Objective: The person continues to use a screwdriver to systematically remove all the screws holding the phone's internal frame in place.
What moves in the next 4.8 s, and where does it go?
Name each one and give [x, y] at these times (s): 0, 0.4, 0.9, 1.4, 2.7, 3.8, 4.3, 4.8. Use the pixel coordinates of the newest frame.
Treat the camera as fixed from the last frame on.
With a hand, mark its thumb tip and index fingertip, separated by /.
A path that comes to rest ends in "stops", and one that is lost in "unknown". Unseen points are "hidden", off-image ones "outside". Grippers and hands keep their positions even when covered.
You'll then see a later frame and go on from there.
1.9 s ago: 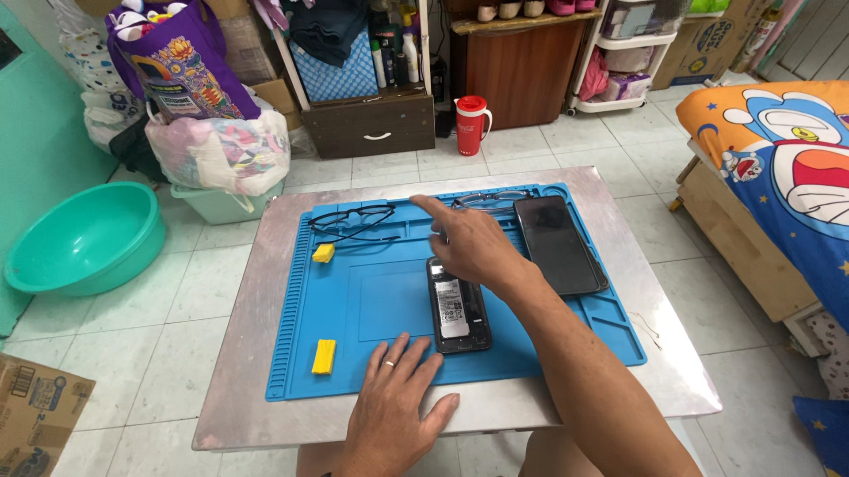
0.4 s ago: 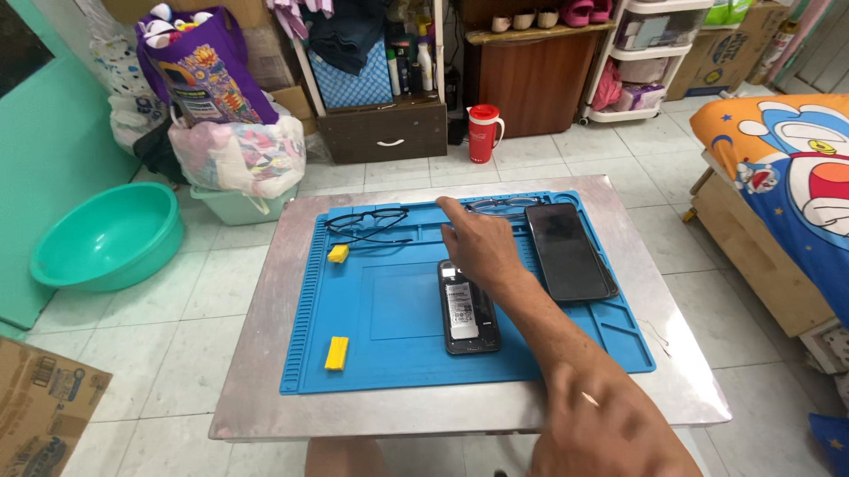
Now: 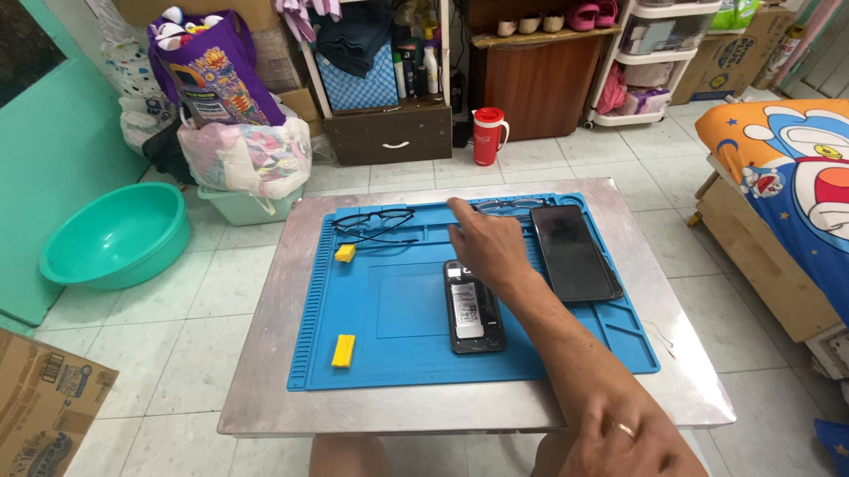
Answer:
right hand: [458, 226]/[451, 205] [454, 229]/[434, 210] [447, 232]/[443, 205] [458, 226]/[460, 207] [457, 230]/[447, 200] [450, 230]/[450, 210] stops

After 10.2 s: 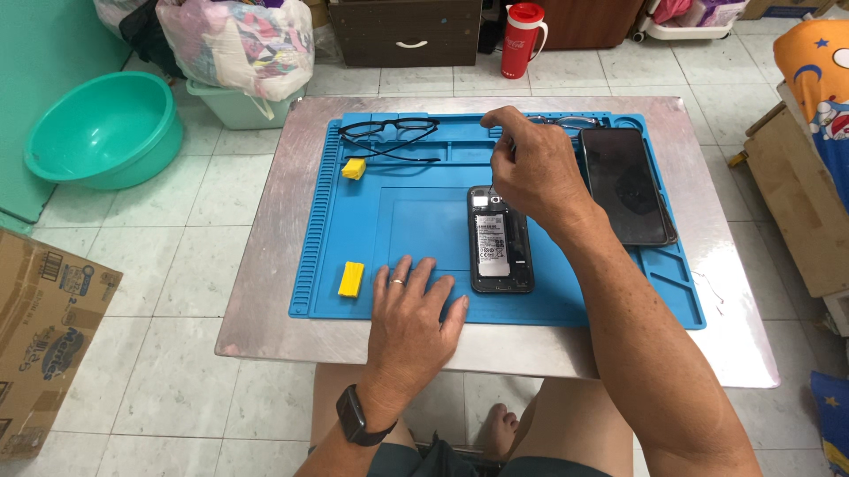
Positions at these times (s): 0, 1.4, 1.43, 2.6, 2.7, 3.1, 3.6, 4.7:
small dark precision screwdriver: [503, 170] [518, 148] [520, 148] [525, 143] [533, 155] [536, 168] [536, 168] [525, 171]
left hand: [463, 301]/[449, 283] [463, 303]/[450, 282] [463, 304]/[450, 282] [466, 151]/[473, 154] [464, 157]/[476, 154] [461, 184]/[485, 183] stops
right hand: [507, 144]/[486, 125] [511, 130]/[494, 110] [512, 128]/[495, 108] [545, 111]/[532, 85] [551, 118]/[537, 95] [555, 133]/[536, 120] [555, 133]/[538, 121] [534, 141]/[515, 116]

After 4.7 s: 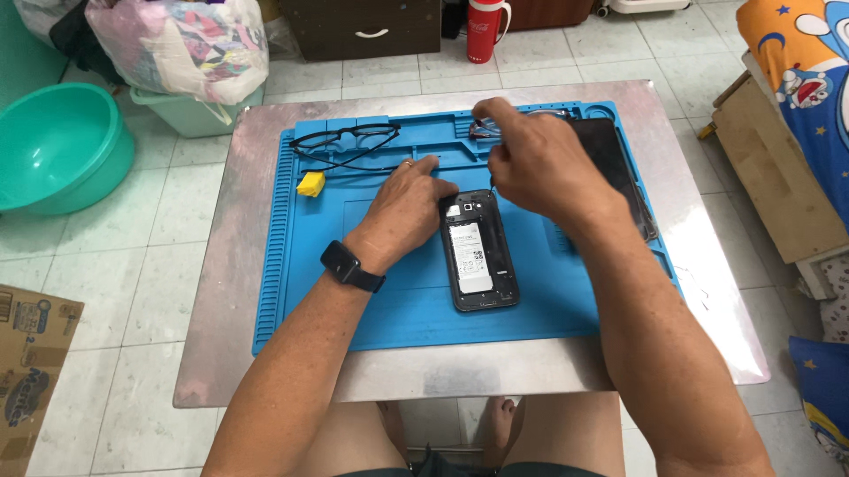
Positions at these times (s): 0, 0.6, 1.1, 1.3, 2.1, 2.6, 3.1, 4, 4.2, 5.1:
small dark precision screwdriver: [496, 176] hidden hidden hidden hidden [551, 246] hidden hidden [559, 246] [561, 239]
opened black phone with exposed white battery: [479, 250] [478, 246] [534, 320] stops
small steel table: [460, 233] [460, 233] [460, 233] [460, 233] [498, 288] [514, 296] stops
left hand: [432, 195]/[460, 192] [432, 182]/[462, 164] [358, 127]/[380, 102] [218, 155]/[205, 163] [251, 251]/[263, 284] [416, 271]/[409, 228] [484, 281]/[485, 249] [420, 276]/[415, 248] [519, 244]/[532, 222] [500, 253]/[521, 233]
right hand: [504, 143]/[481, 118] [500, 137]/[481, 111] [494, 139]/[475, 102] [490, 138]/[474, 108] [542, 213]/[524, 191] [556, 208]/[538, 193] [560, 213]/[544, 188] [565, 216]/[536, 190] [560, 210]/[539, 192] [565, 209]/[552, 183]

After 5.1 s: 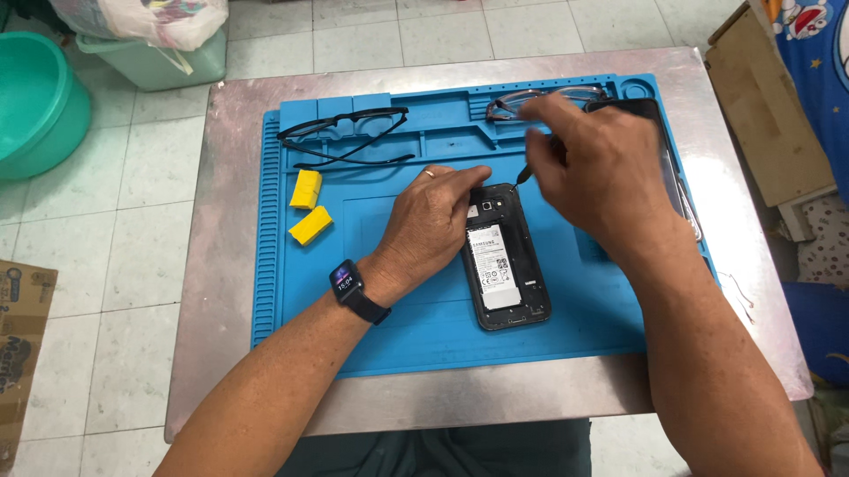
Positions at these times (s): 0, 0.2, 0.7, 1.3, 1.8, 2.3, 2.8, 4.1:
small dark precision screwdriver: [527, 171] [538, 152] [526, 170] stops

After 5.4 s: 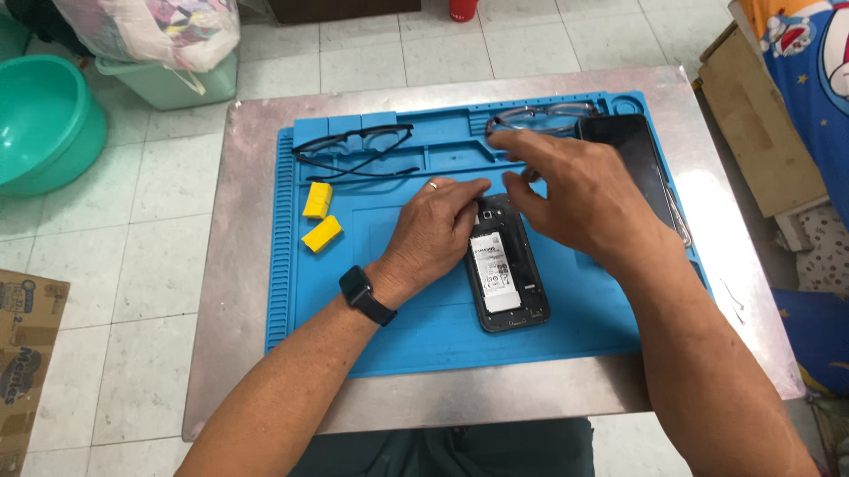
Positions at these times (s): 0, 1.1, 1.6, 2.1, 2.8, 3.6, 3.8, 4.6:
small dark precision screwdriver: [529, 175] [524, 176] [527, 178] [526, 175] [537, 160] [533, 199] [527, 201] [524, 200]
left hand: [472, 205]/[488, 182] [475, 206]/[489, 185] [475, 206]/[489, 184] [479, 208]/[489, 183] [459, 162]/[450, 186] [445, 142]/[453, 136] [445, 139]/[445, 154] [440, 188]/[447, 192]
right hand: [512, 176]/[493, 137] [533, 157]/[514, 144] [540, 152]/[525, 142] [543, 149]/[528, 135] [546, 130]/[547, 112] [515, 174]/[513, 146] [518, 183]/[505, 144] [525, 182]/[499, 137]

